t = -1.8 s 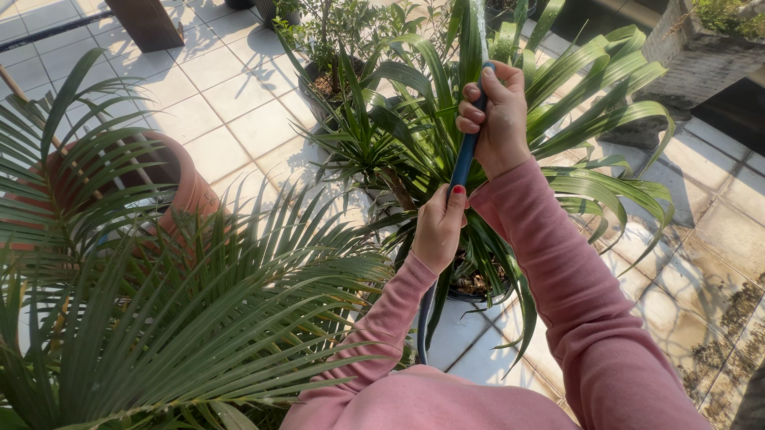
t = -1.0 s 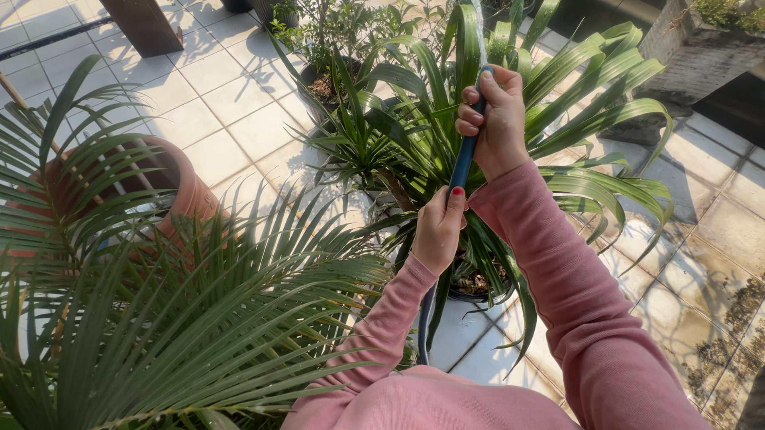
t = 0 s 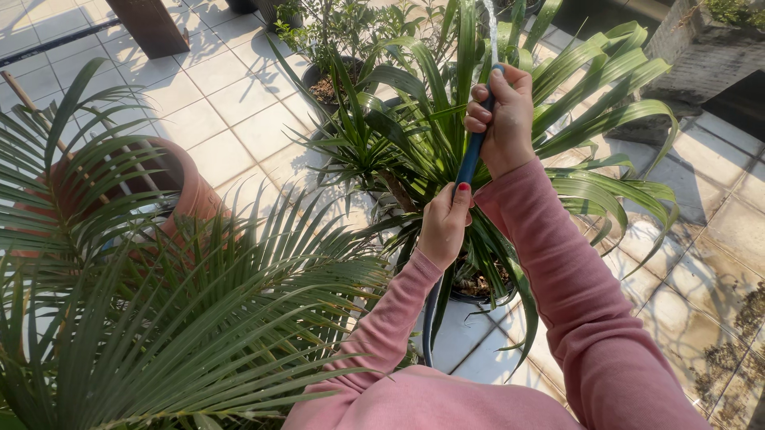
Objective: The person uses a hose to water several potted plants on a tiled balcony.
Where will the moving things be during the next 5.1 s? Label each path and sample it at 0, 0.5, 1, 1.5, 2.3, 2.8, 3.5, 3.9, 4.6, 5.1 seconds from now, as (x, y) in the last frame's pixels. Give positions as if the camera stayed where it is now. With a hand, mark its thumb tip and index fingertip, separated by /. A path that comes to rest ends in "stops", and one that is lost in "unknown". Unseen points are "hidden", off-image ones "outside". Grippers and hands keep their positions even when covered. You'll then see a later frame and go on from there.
blue garden hose: (467, 166) (469, 166) (465, 170) (470, 173) (464, 170) (458, 179) (455, 167) (457, 176) (456, 194) (461, 189)
left hand: (463, 183)/(468, 207) (464, 184)/(470, 207) (463, 188)/(470, 210) (467, 192)/(471, 215) (459, 188)/(466, 210) (450, 197)/(458, 220) (444, 184)/(455, 210) (445, 192)/(455, 216) (443, 209)/(454, 237) (448, 204)/(459, 230)
right hand: (498, 71)/(498, 69) (501, 70)/(502, 69) (492, 73)/(492, 72) (498, 78)/(498, 76) (499, 73)/(500, 72) (483, 88)/(483, 87) (486, 78)/(489, 78) (487, 90)/(490, 90) (485, 108)/(488, 107) (492, 100)/(496, 100)

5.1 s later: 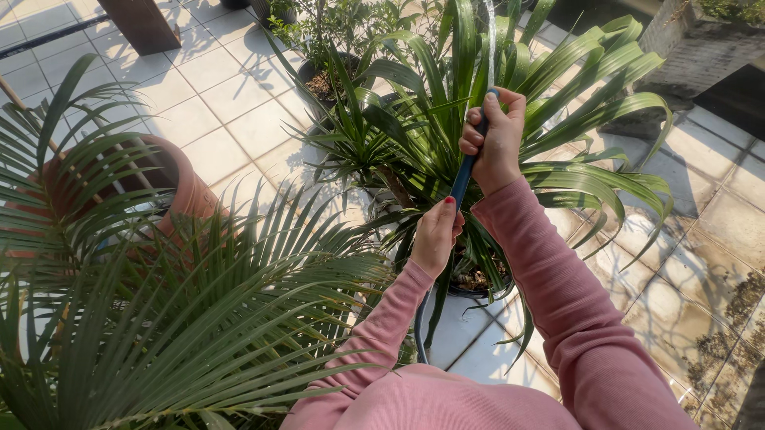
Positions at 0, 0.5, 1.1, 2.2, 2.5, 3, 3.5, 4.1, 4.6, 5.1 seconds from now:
blue garden hose: (460, 183) (477, 207) (497, 283) (538, 240) (537, 226) (547, 235) (519, 248) (427, 208) (449, 220) (517, 242)
left hand: (447, 198)/(459, 224) (466, 224)/(469, 250) (457, 213)/(465, 221) (466, 131)/(466, 122) (482, 127)/(476, 106) (490, 127)/(483, 127) (465, 154)/(463, 148) (359, 175)/(363, 171) (351, 180)/(354, 173) (416, 202)/(415, 202)
right hand: (490, 94)/(494, 94) (505, 127)/(508, 126) (520, 198)/(513, 187) (528, 126)/(517, 114) (532, 114)/(521, 104) (538, 121)/(526, 110) (515, 151)/(507, 144) (377, 104)/(365, 99) (418, 127)/(408, 117) (535, 138)/(531, 128)

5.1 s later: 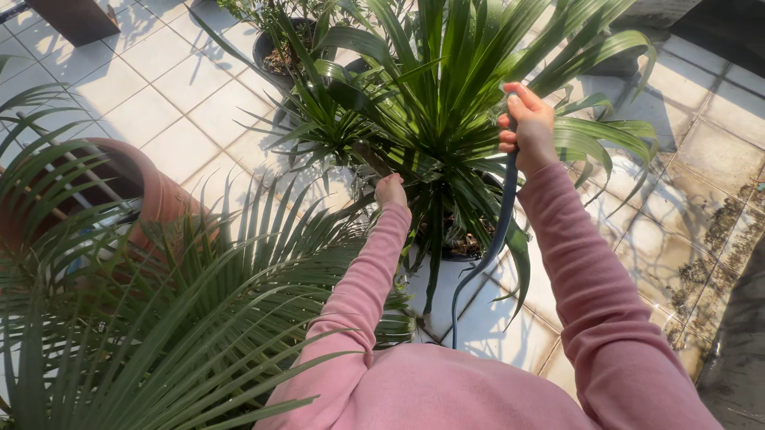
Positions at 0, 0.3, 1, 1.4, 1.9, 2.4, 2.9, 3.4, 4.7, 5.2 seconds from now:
blue garden hose: (506, 209) (507, 221) (496, 197) (482, 173) (483, 177) (480, 189) (480, 150) (472, 148) (461, 150) (454, 150)
left hand: (398, 176)/(397, 177) (462, 192)/(469, 189) (479, 208)/(487, 236) (470, 189)/(481, 215) (472, 171)/(484, 200) (473, 169)/(486, 197) (474, 175)/(488, 188) (469, 174)/(482, 188) (459, 177)/(474, 188) (454, 177)/(467, 188)
right hand: (516, 97)/(510, 86) (538, 115)/(534, 103) (534, 99)/(527, 122) (494, 125)/(485, 127) (492, 130)/(510, 110) (483, 112)/(488, 99) (481, 35)/(478, 20) (476, 29)/(472, 10) (466, 24)/(462, 0) (458, 25)/(455, 3)

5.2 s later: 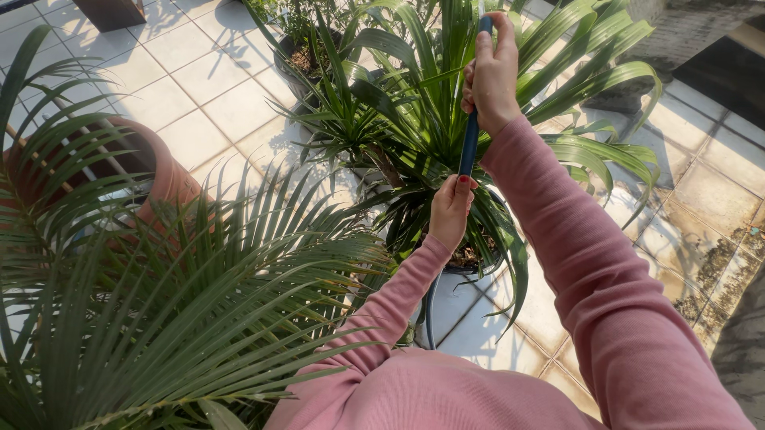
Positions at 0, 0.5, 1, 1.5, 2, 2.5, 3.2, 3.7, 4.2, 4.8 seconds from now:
blue garden hose: (467, 152) (437, 150) (435, 155) (441, 165) (449, 170) (453, 173) (448, 171) (445, 171) (438, 170) (435, 170)
left hand: (465, 178)/(476, 190) (441, 177)/(450, 189) (440, 182)/(448, 193) (446, 190)/(454, 202) (453, 197)/(460, 207) (457, 199)/(463, 210) (451, 196)/(458, 208) (448, 197)/(456, 209) (443, 195)/(451, 206) (439, 195)/(448, 207)
right hand: (483, 35)/(482, 16) (422, 40)/(418, 17) (412, 50)/(406, 28) (420, 63)/(414, 43) (429, 68)/(423, 48) (436, 71)/(428, 52) (433, 68)/(429, 49) (427, 69)/(422, 52) (418, 70)/(412, 50) (417, 68)/(413, 48)

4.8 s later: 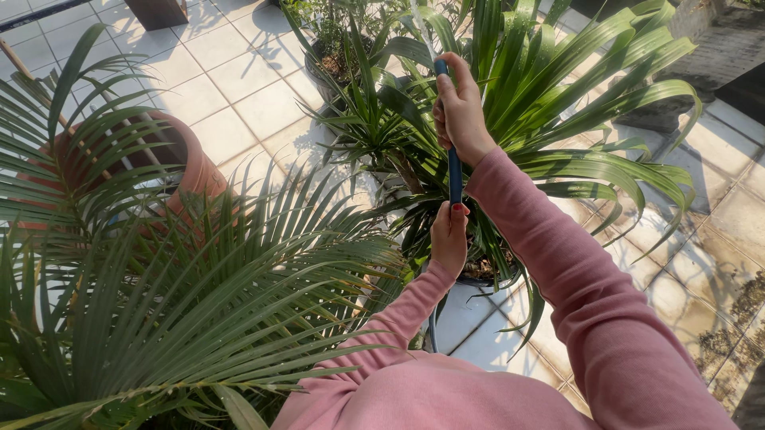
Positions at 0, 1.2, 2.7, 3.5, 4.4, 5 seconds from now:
blue garden hose: (454, 179) (619, 273) (725, 336) (740, 335) (727, 294) (681, 279)
left hand: (457, 205)/(465, 217) (592, 290)/(581, 302) (693, 333)/(695, 350) (712, 330)/(712, 348) (727, 266)/(729, 275) (750, 219)/(749, 227)
right hand: (443, 77)/(440, 57) (739, 203)/(753, 188) outside outside outside outside

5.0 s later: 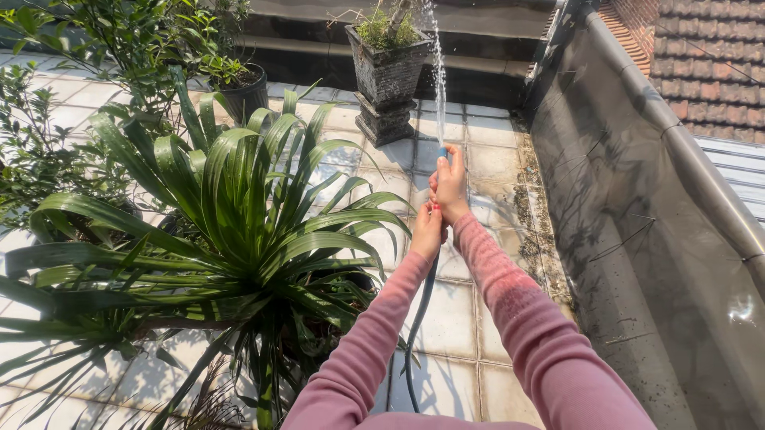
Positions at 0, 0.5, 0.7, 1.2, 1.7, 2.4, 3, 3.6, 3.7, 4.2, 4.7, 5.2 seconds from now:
blue garden hose: (432, 272) (432, 210) (433, 215) (427, 216) (420, 214) (439, 197) (465, 179) (471, 174) (470, 174) (477, 173) (475, 172) (473, 167)
left hand: (434, 205)/(440, 209) (432, 210)/(440, 219) (432, 218)/(439, 226) (425, 220)/(433, 226) (416, 216)/(425, 224) (439, 193)/(445, 195) (466, 179)/(472, 188) (472, 175)/(478, 182) (471, 176)/(478, 182) (478, 175)/(485, 181) (474, 174)/(482, 180) (472, 170)/(480, 175)
right hand: (441, 158)/(440, 147) (437, 151)/(436, 170) (440, 159)/(438, 178) (442, 158)/(435, 180) (425, 161)/(420, 175) (441, 142)/(439, 149) (462, 134)/(462, 148) (478, 131)/(474, 142) (479, 131)/(475, 143) (484, 128)/(480, 141) (479, 127)/(476, 138) (480, 123)/(476, 135)

